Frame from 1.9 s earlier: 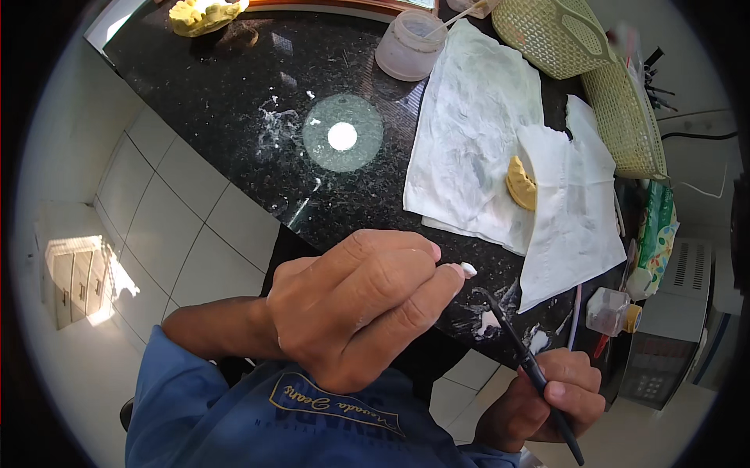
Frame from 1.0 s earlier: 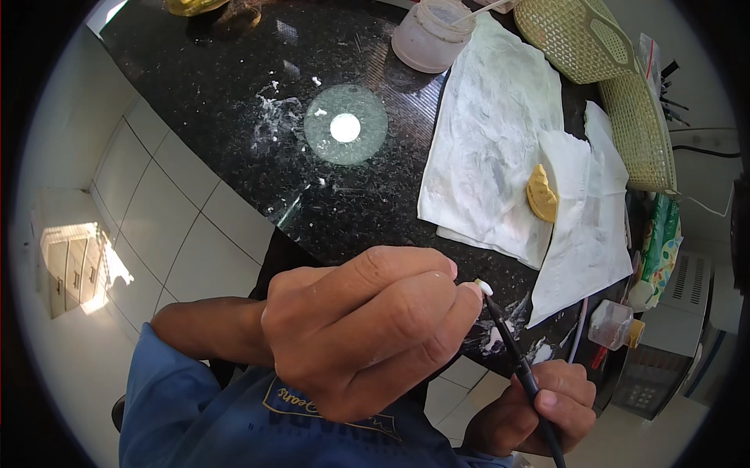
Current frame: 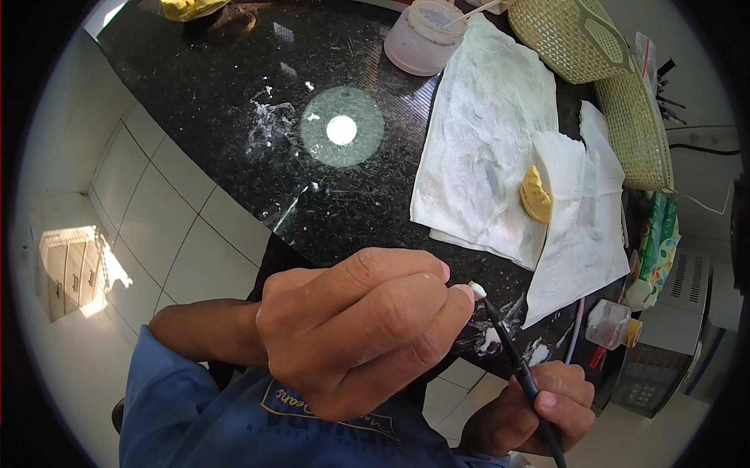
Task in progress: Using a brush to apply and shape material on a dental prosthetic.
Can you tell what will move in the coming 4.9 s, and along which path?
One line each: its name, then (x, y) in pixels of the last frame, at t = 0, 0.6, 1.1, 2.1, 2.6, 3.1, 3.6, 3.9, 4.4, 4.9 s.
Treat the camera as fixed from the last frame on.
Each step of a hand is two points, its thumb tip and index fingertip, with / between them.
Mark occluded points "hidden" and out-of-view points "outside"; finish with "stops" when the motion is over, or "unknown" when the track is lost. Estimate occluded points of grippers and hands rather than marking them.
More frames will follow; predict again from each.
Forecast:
thin black brush: (527, 385) (525, 385) (525, 386) (555, 395) (542, 396) (542, 397) (530, 401) (524, 400) stops
small white dental prosthetic: (477, 290) (477, 289) (476, 290) (479, 337) (474, 333) (475, 331) (480, 330) stops
left hand: (433, 305)/(466, 293) (433, 307)/(467, 291) (431, 308)/(466, 292) (454, 342)/(455, 340) (448, 338)/(446, 337) (453, 337)/(449, 338) (461, 337)/(459, 337) stops
right hand: (528, 417)/(547, 396) (517, 422)/(545, 393) (523, 419)/(547, 396) (542, 401)/(565, 388) (535, 410)/(549, 389) (544, 420)/(557, 395) (516, 424)/(544, 405) (509, 416)/(535, 405) stops

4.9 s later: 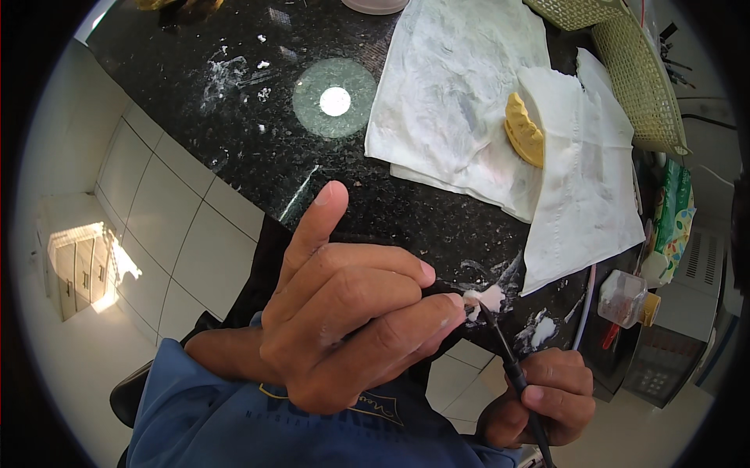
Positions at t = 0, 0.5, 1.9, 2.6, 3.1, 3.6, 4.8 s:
thin black brush: (521, 385) (524, 385) (591, 315) (583, 310) (614, 353) (595, 364) (586, 351)
small white dental prosthetic: (472, 299) (472, 299) hidden (503, 327) (457, 334) (467, 365) (498, 366)
torn white tissue: (582, 173) (582, 173) (586, 188) (573, 188) stops
right hand: (502, 404)/(533, 391) (500, 408)/(534, 392) (543, 318)/(554, 286) (560, 287)/(570, 268) (587, 353)/(602, 299) (509, 366)/(576, 366) (516, 354)/(563, 343)

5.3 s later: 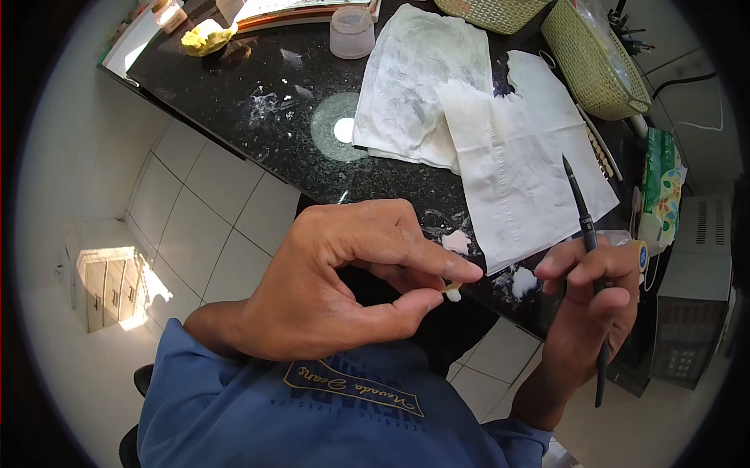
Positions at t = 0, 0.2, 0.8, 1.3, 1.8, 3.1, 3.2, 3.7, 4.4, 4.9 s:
thin black brush: (599, 281) (566, 307) (510, 320) (506, 318) (500, 320) (496, 322) (497, 322) (498, 319) (491, 319) (492, 322)
small white dental prosthetic: (452, 291) (437, 254) (436, 238) stops
left hand: (427, 303)/(465, 269) (411, 273)/(445, 240) (418, 245)/(444, 225) (411, 247)/(439, 230) stops
right hand: (606, 300)/(581, 259) (563, 325)/(553, 266) (497, 339)/(529, 317) (492, 343)/(526, 325) (488, 344)/(520, 328) (480, 348)/(514, 334) (485, 348)/(516, 329) (488, 351)/(518, 328) (492, 348)/(510, 324) (493, 350)/(512, 327)

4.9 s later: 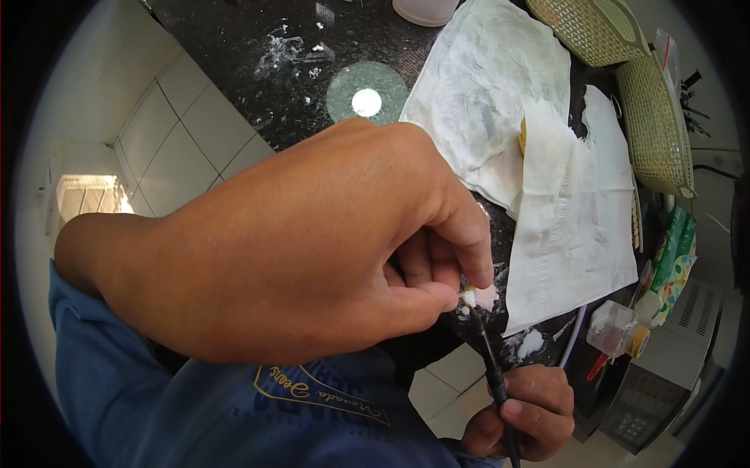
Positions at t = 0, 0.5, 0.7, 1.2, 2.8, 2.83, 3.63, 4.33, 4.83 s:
thin black brush: (498, 390) (565, 390) (585, 339) (593, 358) (617, 328) (625, 346) (548, 394) (522, 390) (523, 385)
small white dental prosthetic: (469, 296) (466, 298) (466, 295) (493, 297) (447, 306) (446, 305) (443, 298) (438, 318) (434, 309)
left hand: (439, 294)/(472, 282) (437, 293)/(473, 278) (436, 294)/(472, 280) (474, 304)/(483, 285) (410, 311)/(457, 275) (410, 312)/(457, 273) (432, 318)/(434, 274) (427, 339)/(427, 292) (428, 332)/(418, 286)
right hand: (491, 418)/(519, 402) (559, 450)/(594, 395) (536, 344)/(567, 291) (554, 320)/(568, 292) (593, 312)/(610, 259) (614, 333)/(627, 264) (543, 398)/(555, 376) (505, 388)/(532, 380) (513, 388)/(536, 379)

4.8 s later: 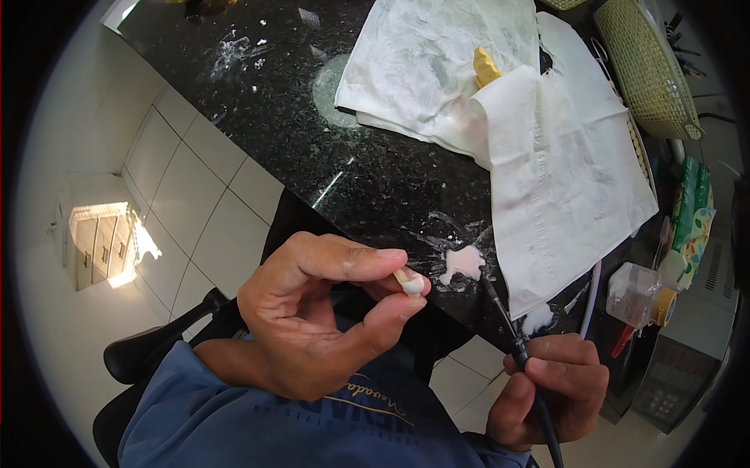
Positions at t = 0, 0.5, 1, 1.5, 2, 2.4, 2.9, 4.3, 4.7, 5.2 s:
thin black brush: (527, 369) (521, 378) (463, 378) (459, 378) (455, 376) (468, 380) (461, 378) (467, 378) (487, 383) (533, 383)
small white dental prosthetic: (410, 283) (414, 281) (417, 277) (421, 281) (419, 282) (420, 282) (420, 282) (425, 284) (428, 284) (412, 218)
left hand: (410, 311)/(385, 258) (413, 307)/(389, 257) (416, 303)/(391, 258) (420, 303)/(395, 257) (417, 303)/(393, 259) (416, 305)/(394, 257) (419, 308)/(401, 254) (421, 309)/(402, 255) (421, 310)/(405, 253) (380, 244)/(384, 177)
right hand: (515, 372)/(543, 360) (496, 387)/(539, 374) (427, 392)/(484, 379) (429, 394)/(482, 381) (428, 395)/(475, 380) (440, 391)/(477, 369) (431, 391)/(484, 381) (436, 389)/(491, 376) (453, 404)/(518, 377) (514, 341)/(547, 339)

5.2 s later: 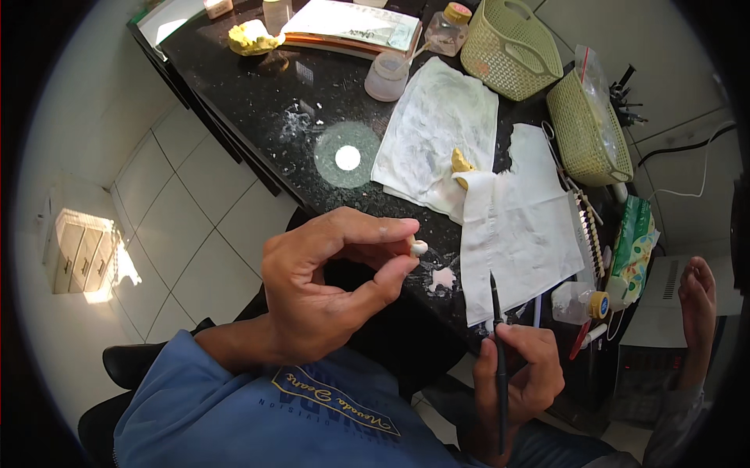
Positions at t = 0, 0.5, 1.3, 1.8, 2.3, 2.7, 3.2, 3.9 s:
thin black brush: (500, 363) (505, 334) (577, 332) (566, 338) (583, 350) (538, 254) (577, 270) (532, 247)
small white dental prosthetic: (418, 247) (498, 210) (521, 261) (531, 266) (525, 263) (387, 155) (357, 167) (341, 242)
torn white tissue: (521, 228) (521, 228) (544, 201) (539, 215) (548, 226) (555, 172) (501, 198) (501, 198)
left hand: (397, 263)/(407, 223) (477, 225)/(498, 186) (497, 276)/(513, 239) (513, 281)/(529, 239) (507, 275)/(524, 231) (388, 179)/(377, 125) (355, 187)/(343, 138) (341, 256)/(335, 217)
right hand: (482, 336)/(505, 328) (459, 314)/(505, 281) (577, 275)/(557, 264) (567, 300)/(548, 267) (598, 299)/(580, 270) (523, 213)/(543, 194) (573, 226)/(595, 196) (524, 223)/(538, 213)

